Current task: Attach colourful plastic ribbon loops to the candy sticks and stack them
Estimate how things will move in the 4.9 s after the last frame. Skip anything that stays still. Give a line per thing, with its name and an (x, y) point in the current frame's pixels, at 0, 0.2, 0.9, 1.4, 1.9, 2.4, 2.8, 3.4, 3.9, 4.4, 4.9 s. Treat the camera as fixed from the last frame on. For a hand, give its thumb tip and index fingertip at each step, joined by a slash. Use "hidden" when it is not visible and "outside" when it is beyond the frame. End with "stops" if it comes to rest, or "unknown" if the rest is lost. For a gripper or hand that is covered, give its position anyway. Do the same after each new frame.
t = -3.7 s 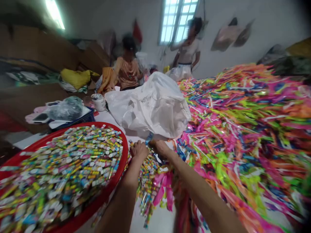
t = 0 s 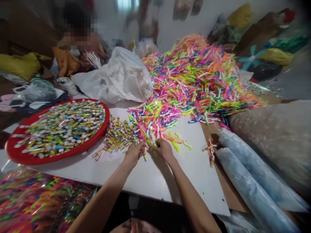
green and white ribbon loop: (150, 142) (152, 140) (158, 149) (165, 154) (192, 146) (208, 151) stops
neon yellow ribbon loop: (181, 141) (181, 141) (181, 141) (181, 141) (181, 141) (167, 145) (163, 152) (164, 151) (165, 163) (198, 147) (198, 147)
neon yellow ribbon loop: (173, 144) (173, 144) (173, 144) (173, 144) (173, 144) (173, 144) (173, 144) (173, 144) (173, 144) (174, 141) (160, 167)
handful of wrapped candy sticks: (141, 150) (140, 156) (142, 161) (147, 166) (158, 169) (152, 139) (149, 153) (152, 166) (156, 175) (165, 174) (154, 159)
left hand: (146, 140)/(145, 146) (145, 150)/(145, 155) (150, 160)/(149, 159) (155, 167)/(153, 165) (165, 170)/(163, 168) (161, 141)/(158, 137) (157, 152)/(154, 154) (159, 168)/(159, 169) (163, 177)/(162, 179) (168, 175)/(166, 174) (164, 160)/(160, 160)
right hand: (152, 146)/(159, 148) (155, 142)/(162, 145) (154, 152)/(158, 157) (159, 158)/(159, 162) (197, 147)/(197, 146) (178, 146)/(174, 146) (163, 151)/(162, 153) (163, 154)/(165, 158) (165, 164)/(165, 169) (184, 146)/(184, 145) (158, 168)/(160, 160)

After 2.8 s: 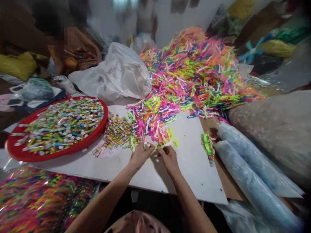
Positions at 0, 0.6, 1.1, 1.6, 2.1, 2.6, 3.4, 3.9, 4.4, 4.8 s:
neon yellow ribbon loop: (160, 146) (162, 145) (164, 156) (195, 141) stops
neon yellow ribbon loop: (173, 137) (173, 137) (173, 137) (172, 135) (157, 160) (167, 150) (166, 156) (199, 142) stops
handful of wrapped candy sticks: (147, 147) (150, 159) (154, 168) (163, 167) (152, 153) (151, 161) (154, 169) hidden hidden hidden
left hand: (154, 145)/(152, 148) (157, 160)/(157, 162) (161, 170)/(160, 171) (166, 167)/(164, 166) (161, 153)/(158, 153) (156, 163)/(156, 161) (158, 170)/(157, 164) unknown
right hand: (160, 145)/(160, 147) (160, 147)/(163, 151) (163, 157)/(162, 162) (182, 140)/(181, 138) (156, 161)/(158, 153) (161, 152)/(162, 155) (161, 160)/(161, 162) (167, 150)/(167, 146) (138, 140)/(136, 139) (136, 139)/(135, 137)

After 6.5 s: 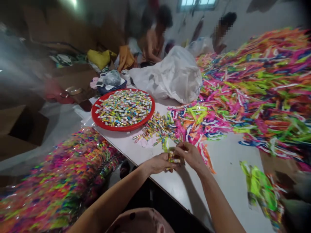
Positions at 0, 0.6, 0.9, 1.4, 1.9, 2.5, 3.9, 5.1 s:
orange and white ribbon loop: (207, 159) (207, 159) (207, 159) (207, 156) (224, 166) (227, 173) (213, 164) (252, 184)
handful of wrapped candy sticks: (173, 159) (139, 159) (154, 159) (183, 162) (192, 164) (186, 160) (184, 169) (182, 157)
left hand: (180, 169)/(180, 163) (144, 162)/(144, 152) (159, 165)/(159, 159) (193, 169)/(188, 164) (201, 171)/(197, 170) (191, 157)/(191, 159) (196, 175)/(192, 171) (190, 153)/(186, 154)
right hand: (176, 146)/(178, 149) (140, 132)/(140, 129) (149, 167)/(151, 149) (210, 161)/(211, 160) (213, 166)/(211, 162) (208, 163)/(205, 161) (201, 167)/(203, 169) (201, 151)/(197, 147)

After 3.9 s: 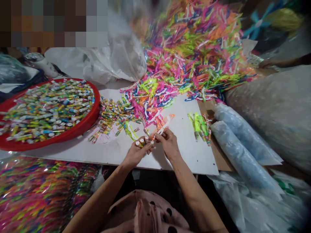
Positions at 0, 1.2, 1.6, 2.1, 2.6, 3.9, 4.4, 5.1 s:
orange and white ribbon loop: (162, 126) (190, 127) stops
pink and white ribbon loop: (152, 120) (153, 123) (162, 127) (170, 126) (168, 129) (207, 124) (207, 124) hidden
pink and white ribbon loop: hidden hidden hidden (155, 120) (155, 120) (159, 118) (164, 135) (172, 124)
handful of wrapped candy sticks: (144, 142) (142, 132) (148, 134) (149, 140) (149, 144) (154, 141) (151, 132) (147, 135)
left hand: (153, 142)/(153, 140) (146, 126)/(145, 128) (156, 133)/(155, 132) (155, 141)/(154, 142) (157, 144)/(158, 143) (158, 141)/(158, 140) (157, 133)/(155, 134) (153, 135)/(154, 135)
right hand: (156, 134)/(159, 134) (157, 120)/(154, 118) (162, 129)/(162, 129) (161, 131)/(162, 131) (162, 132)/(165, 134) (172, 122)/(173, 119) (176, 138)/(169, 137) (164, 129)/(165, 133)

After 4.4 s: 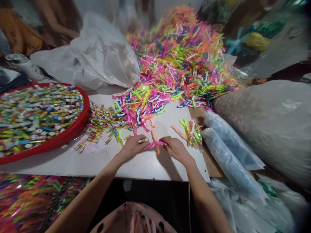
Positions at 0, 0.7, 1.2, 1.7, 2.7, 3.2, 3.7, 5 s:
pink and white ribbon loop: (155, 144) (164, 131) (158, 130) (161, 134) (200, 128) stops
orange and white ribbon loop: (155, 140) (155, 140) (155, 140) (155, 140) (154, 138) (163, 136) (161, 143) (187, 127)
handful of wrapped candy sticks: (143, 140) (138, 144) (142, 152) (142, 156) (147, 156) (143, 152) (149, 160) hidden
left hand: (148, 141)/(147, 142) (144, 145)/(146, 144) (149, 151)/(150, 149) (152, 156)/(151, 149) (149, 157)/(145, 146) (147, 154)/(146, 152) (150, 158)/(149, 156) (113, 118)/(112, 118)
right hand: (168, 146)/(161, 145) (155, 138)/(157, 142) (151, 142)/(156, 141) (153, 144)/(159, 145) (159, 146)/(161, 144) (151, 144)/(152, 144) (153, 146)/(153, 148) (161, 134)/(161, 136)

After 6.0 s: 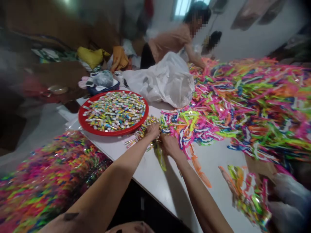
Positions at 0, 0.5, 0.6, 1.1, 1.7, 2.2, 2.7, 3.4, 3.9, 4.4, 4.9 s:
orange and white ribbon loop: (199, 168) (199, 168) (199, 168) (199, 168) (197, 165) (200, 173) (216, 175) (211, 174) (210, 188) (244, 183) hidden
handful of wrapped candy sticks: hidden hidden hidden (156, 129) (179, 169) (177, 175) (177, 174) (180, 179) (183, 192) (168, 181) (172, 176)
right hand: (163, 142)/(162, 140) (152, 143)/(149, 142) unknown

